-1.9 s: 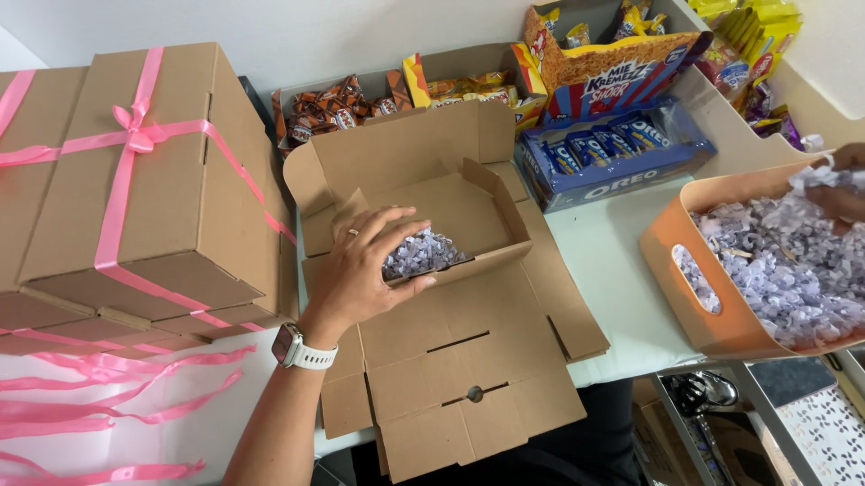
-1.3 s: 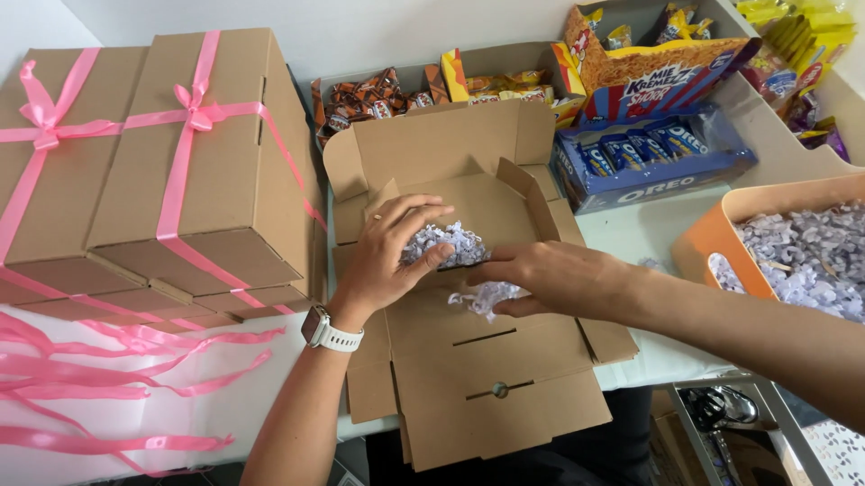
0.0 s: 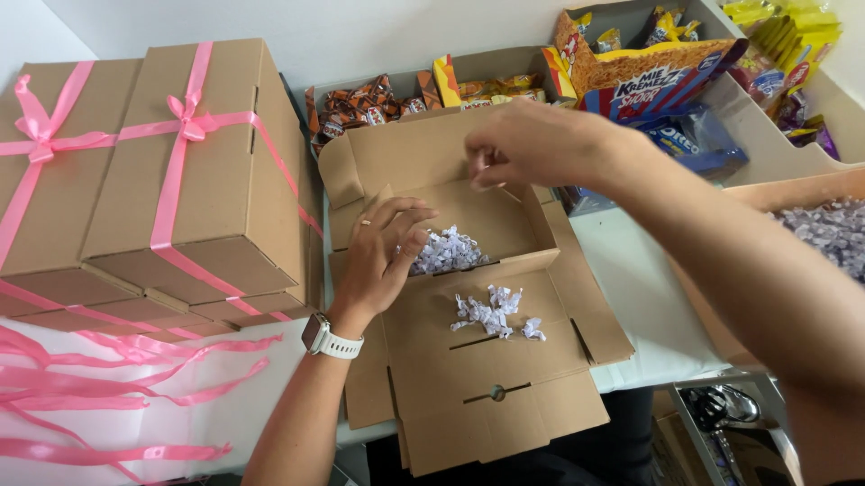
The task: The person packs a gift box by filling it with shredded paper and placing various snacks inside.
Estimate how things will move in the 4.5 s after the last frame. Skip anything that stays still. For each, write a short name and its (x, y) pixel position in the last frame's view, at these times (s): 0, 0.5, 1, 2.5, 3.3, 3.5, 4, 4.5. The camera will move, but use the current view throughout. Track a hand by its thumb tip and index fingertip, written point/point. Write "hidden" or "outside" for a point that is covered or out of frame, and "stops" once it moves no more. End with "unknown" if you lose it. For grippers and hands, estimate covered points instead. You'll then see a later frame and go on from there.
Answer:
left hand: (425, 231)/(437, 215) (396, 210)/(410, 209) stops
right hand: (478, 178)/(478, 177) (420, 238)/(425, 232) (421, 239)/(426, 241) (536, 292)/(527, 283) (456, 240)/(451, 233) (453, 247)/(450, 242) (463, 251)/(454, 247) (461, 246)/(459, 244)

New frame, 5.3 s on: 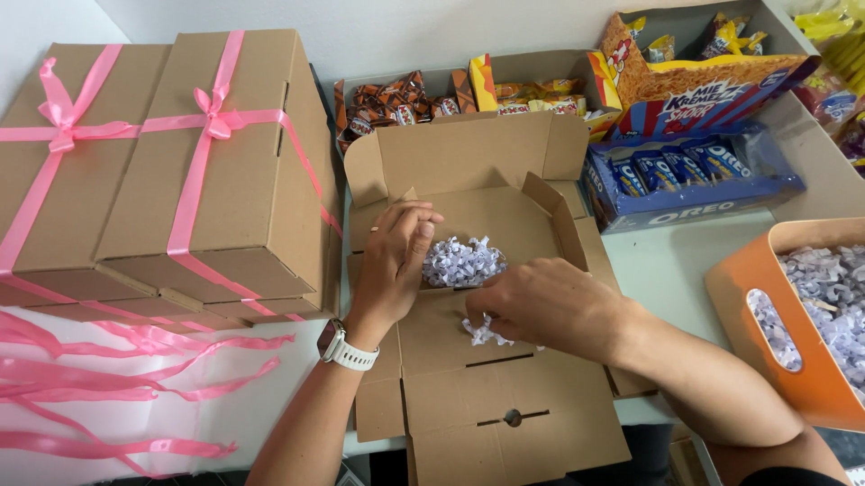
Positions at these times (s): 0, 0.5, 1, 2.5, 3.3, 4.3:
handful of white shredded paper: (484, 329) (503, 328) (503, 328) (503, 328) (469, 345) (514, 329)
left hand: (426, 219)/(442, 221) (426, 219)/(441, 225) (428, 217)/(445, 220) (423, 218)/(443, 223) (427, 218)/(442, 218) (444, 246)/(442, 210)
right hand: (500, 321)/(492, 316) (494, 306)/(494, 307) (497, 244)/(486, 236) (482, 285)/(485, 278) (473, 356)/(472, 326) (481, 276)/(478, 269)

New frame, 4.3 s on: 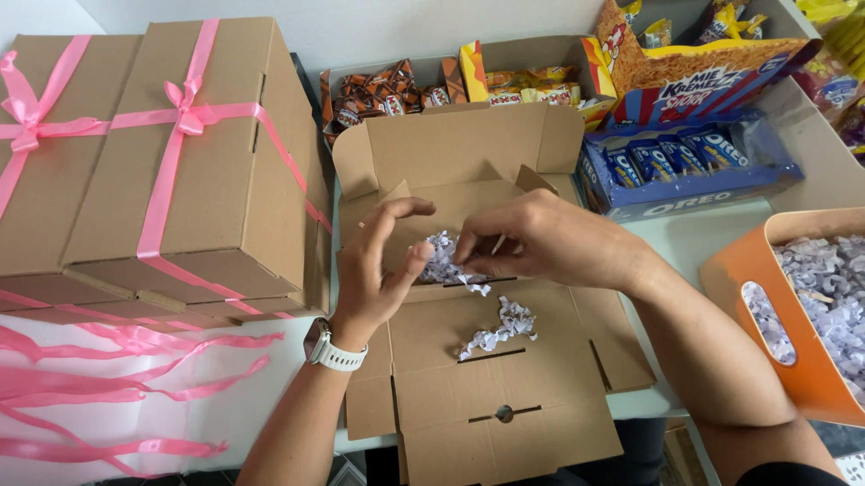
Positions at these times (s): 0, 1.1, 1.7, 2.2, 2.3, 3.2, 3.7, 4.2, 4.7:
left hand: (430, 244)/(428, 206) (427, 229)/(440, 226) (429, 225)/(426, 204) (427, 224)/(424, 221) (426, 224)/(423, 222) (407, 224)/(396, 219) (381, 205)/(406, 209) (384, 202)/(410, 212) (384, 203)/(410, 216)
right hand: (468, 274)/(466, 267) (475, 224)/(473, 209) (495, 209)/(492, 198) (465, 261)/(459, 249) (464, 269)/(464, 261) (416, 249)/(394, 225) (459, 209)/(455, 207) (468, 260)/(470, 253) (468, 258)/(475, 253)

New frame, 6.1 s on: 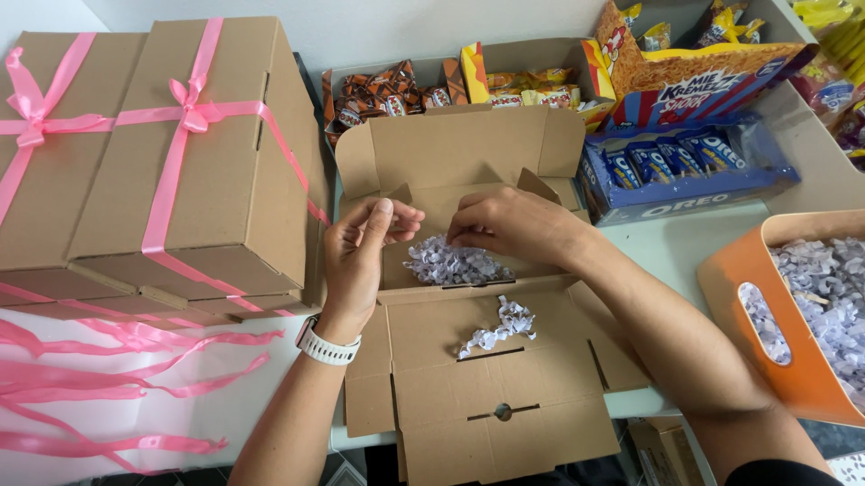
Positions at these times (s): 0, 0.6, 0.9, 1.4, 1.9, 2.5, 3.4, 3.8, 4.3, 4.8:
handful of white shredded paper: (501, 327) (501, 327) (501, 327) (476, 347) (500, 313) stops
small tuft of white shredded paper: hidden hidden hidden hidden (453, 247) (406, 222) (395, 198) (399, 199) stops
left hand: (386, 201)/(411, 213) (388, 203)/(414, 219) (392, 201)/(417, 215) (391, 204)/(417, 216) (453, 266)/(450, 240) (425, 223)/(429, 220) (407, 210)/(418, 202) (407, 212)/(422, 206) (407, 213)/(422, 207) (416, 214)/(424, 209)
right hand: (453, 243)/(460, 241) (522, 264)/(539, 273) (498, 325)/(492, 314) (477, 332)/(490, 326) (453, 223)/(455, 222) (438, 243)/(431, 188) (516, 132)/(485, 146) (512, 118)/(492, 118) (521, 118)/(487, 118) (494, 179)/(490, 201)

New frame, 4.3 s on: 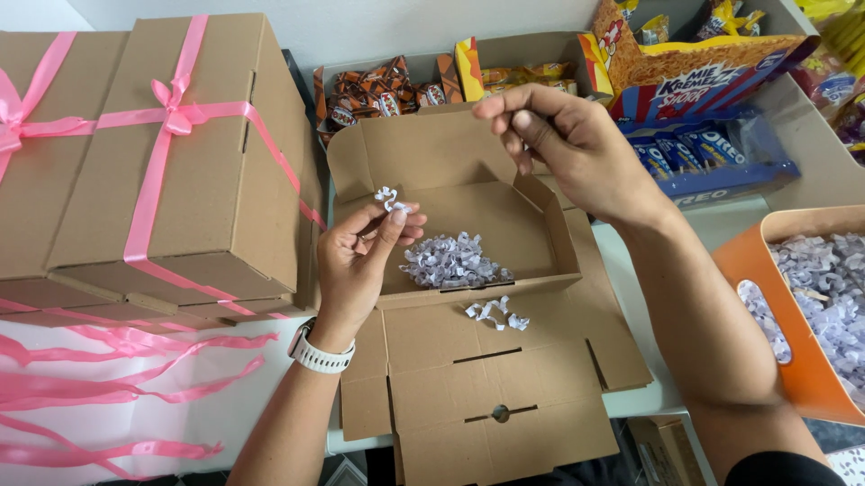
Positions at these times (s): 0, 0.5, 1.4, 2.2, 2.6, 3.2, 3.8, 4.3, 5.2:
small tuft of white shredded paper: (391, 201) (398, 201) (397, 201) (422, 222) hidden hidden hidden hidden hidden
left hand: (399, 215)/(415, 208) (408, 215)/(417, 210) (409, 211)/(417, 205) (433, 233)/(431, 221) (419, 228)/(414, 181) (432, 233)/(430, 186) (452, 246)/(452, 251) (428, 225)/(440, 228) (403, 230)/(437, 235)
right hand: (514, 116)/(480, 116) (488, 178)/(484, 201) (492, 239)/(484, 236) (444, 217)/(433, 217) (426, 255)/(422, 224) (474, 213)/(476, 208) (487, 257)/(479, 245) (475, 237)/(490, 234) (470, 232)/(473, 230)

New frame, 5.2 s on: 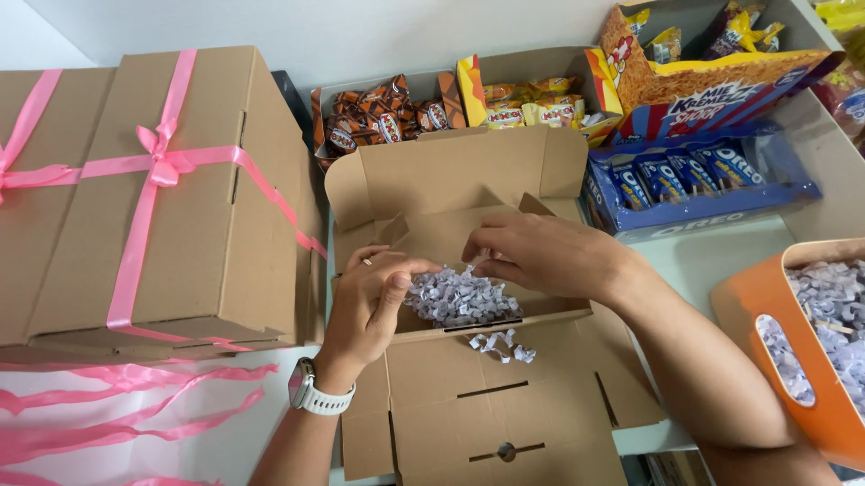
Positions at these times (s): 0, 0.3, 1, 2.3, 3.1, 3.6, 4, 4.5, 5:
left hand: (402, 274)/(438, 272) (396, 276)/(438, 273) (395, 280)/(434, 274) (398, 275)/(436, 272) (426, 270)/(438, 265) (439, 282)/(427, 240) (430, 280)/(418, 246) (441, 294)/(447, 294) (434, 298)/(441, 285)
right hand: (473, 268)/(476, 264) (459, 245)/(477, 239) (477, 317)/(485, 309) (543, 376)/(526, 363) (517, 313)/(512, 312) (441, 273)/(438, 263) (434, 275)/(429, 266) (474, 229)/(476, 222) (479, 237)/(478, 231)

